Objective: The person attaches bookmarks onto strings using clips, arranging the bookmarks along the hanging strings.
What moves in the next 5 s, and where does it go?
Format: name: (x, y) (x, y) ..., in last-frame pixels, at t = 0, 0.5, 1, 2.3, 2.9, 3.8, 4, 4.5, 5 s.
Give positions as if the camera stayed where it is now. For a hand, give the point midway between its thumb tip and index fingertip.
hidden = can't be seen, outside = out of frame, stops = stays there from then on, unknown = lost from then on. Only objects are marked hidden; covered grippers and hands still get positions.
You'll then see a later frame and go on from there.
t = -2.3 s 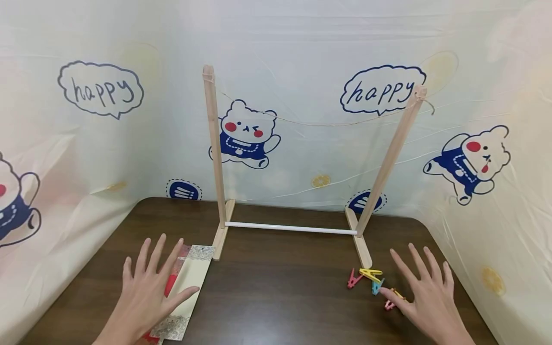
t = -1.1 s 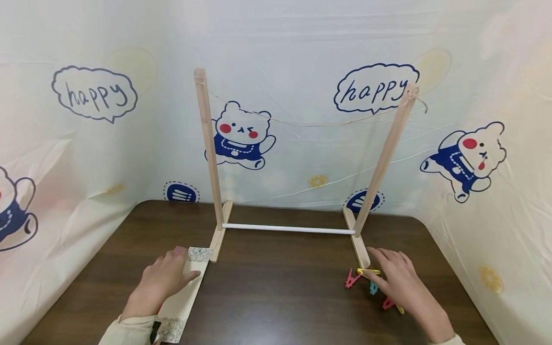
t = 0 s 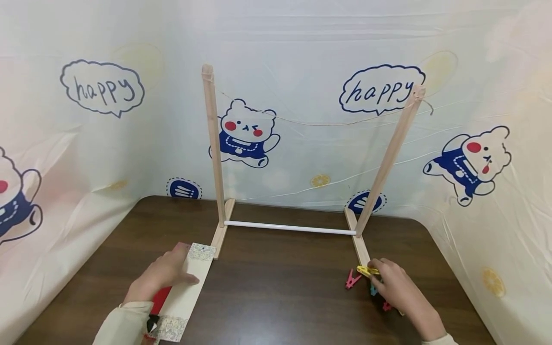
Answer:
cream bookmark with patterned ends: (186, 291) (187, 287) (196, 264) (193, 212) (193, 189) (202, 159) (205, 152) (206, 140) (208, 138)
yellow clip: (367, 271) (368, 264) (367, 270) (342, 224) (320, 194) (282, 133) (270, 120) (242, 83) (227, 80)
left hand: (184, 265) (183, 262) (189, 249) (180, 200) (181, 175) (190, 140) (193, 132) (194, 119) (196, 120)
right hand: (361, 275) (363, 267) (360, 267) (335, 224) (314, 193) (278, 127) (267, 116) (240, 80) (226, 76)

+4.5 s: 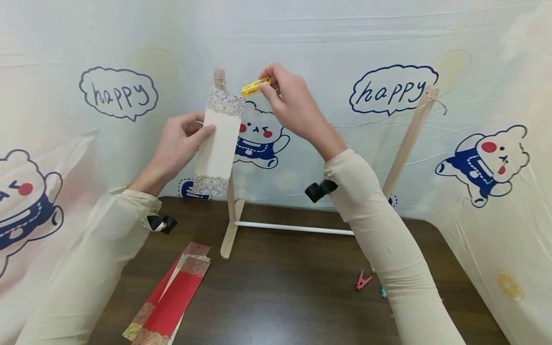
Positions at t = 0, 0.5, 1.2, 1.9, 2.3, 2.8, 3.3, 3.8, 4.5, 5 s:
yellow clip: (254, 87) (240, 84) (238, 89) (239, 89) (238, 95) stops
left hand: (206, 123) (208, 123) (206, 123) (206, 120) (206, 127) (203, 134) (191, 146) (185, 170) (183, 217) (183, 243)
right hand: (251, 84) (237, 79) (237, 83) (239, 83) (236, 91) (241, 92) (276, 113) (308, 158) (327, 216) (344, 243)

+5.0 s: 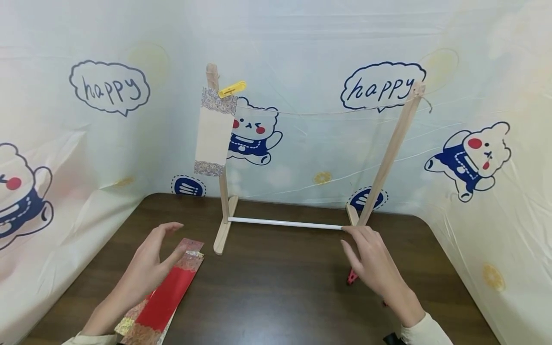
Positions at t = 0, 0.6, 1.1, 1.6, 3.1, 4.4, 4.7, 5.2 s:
red bookmark with patterned ends: (166, 298) (166, 298) (166, 298) (175, 290) (174, 290) (166, 290) (167, 282) (179, 265)
blue clip: (372, 280) (372, 280) (372, 280) hidden (395, 270) (385, 265) (381, 261) (368, 246)
left hand: (175, 238) (173, 264) (173, 283) (166, 288) (162, 298) (154, 278) (157, 268) (164, 251)
right hand: (334, 237) (354, 261) (354, 274) (355, 281) (380, 270) (378, 271) (374, 265) (364, 249)

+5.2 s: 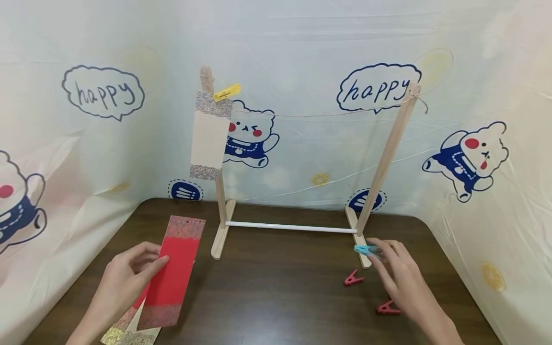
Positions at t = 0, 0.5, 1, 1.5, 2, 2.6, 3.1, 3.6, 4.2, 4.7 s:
red bookmark with patterned ends: (172, 272) (186, 251) (208, 227) (227, 207) (231, 186) (236, 170) (236, 161) (237, 157) (237, 162) (241, 164)
blue clip: (366, 250) (355, 234) (347, 224) (345, 208) (332, 185) (300, 146) (273, 109) (260, 102) stops
left hand: (159, 257) (171, 238) (191, 214) (207, 197) (214, 178) (220, 160) (222, 150) (224, 145) (225, 151) (229, 153)
right hand: (362, 251) (354, 238) (341, 225) (340, 208) (329, 189) (299, 145) (273, 106) (256, 97) stops

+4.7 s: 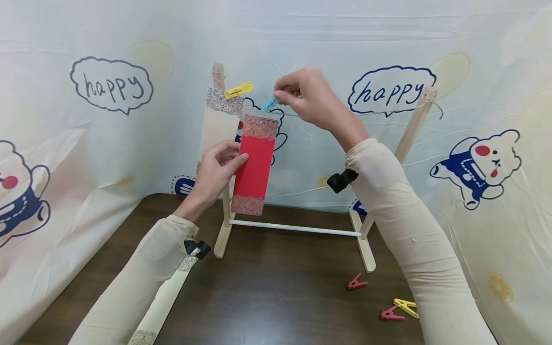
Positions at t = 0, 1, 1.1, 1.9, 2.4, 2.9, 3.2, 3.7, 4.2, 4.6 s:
blue clip: (270, 104) (265, 120) stops
left hand: (238, 152) (235, 155) (234, 158) (225, 174) (219, 189) (214, 212) (210, 225) (198, 244) (189, 259) (176, 269)
right hand: (265, 96) (255, 110) (254, 112) (276, 120) (293, 153) (308, 193) (313, 215) (331, 244) (352, 265) (371, 276)

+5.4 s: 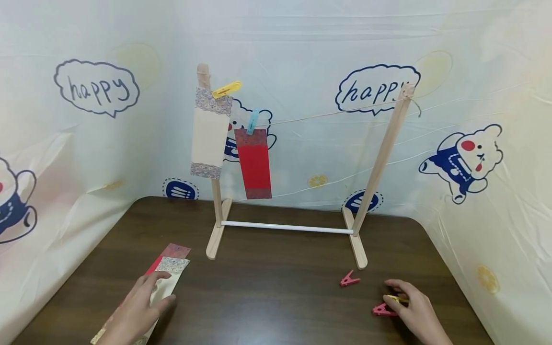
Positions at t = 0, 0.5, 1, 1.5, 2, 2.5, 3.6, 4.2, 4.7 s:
cream bookmark with patterned ends: (159, 298) (157, 303) (154, 306) (149, 309) (153, 306) (154, 303) (152, 282) (152, 278) (161, 270)
pink clip: (383, 310) (383, 310) (380, 311) (384, 304) (384, 302) (384, 302) (387, 276) (387, 273) (384, 267)
left hand: (164, 287) (158, 276) (152, 283) (149, 287) (148, 284) (151, 283) (140, 257) (146, 254) (158, 247)
right hand: (376, 291) (373, 297) (370, 299) (372, 304) (372, 301) (373, 301) (379, 276) (381, 275) (381, 271)

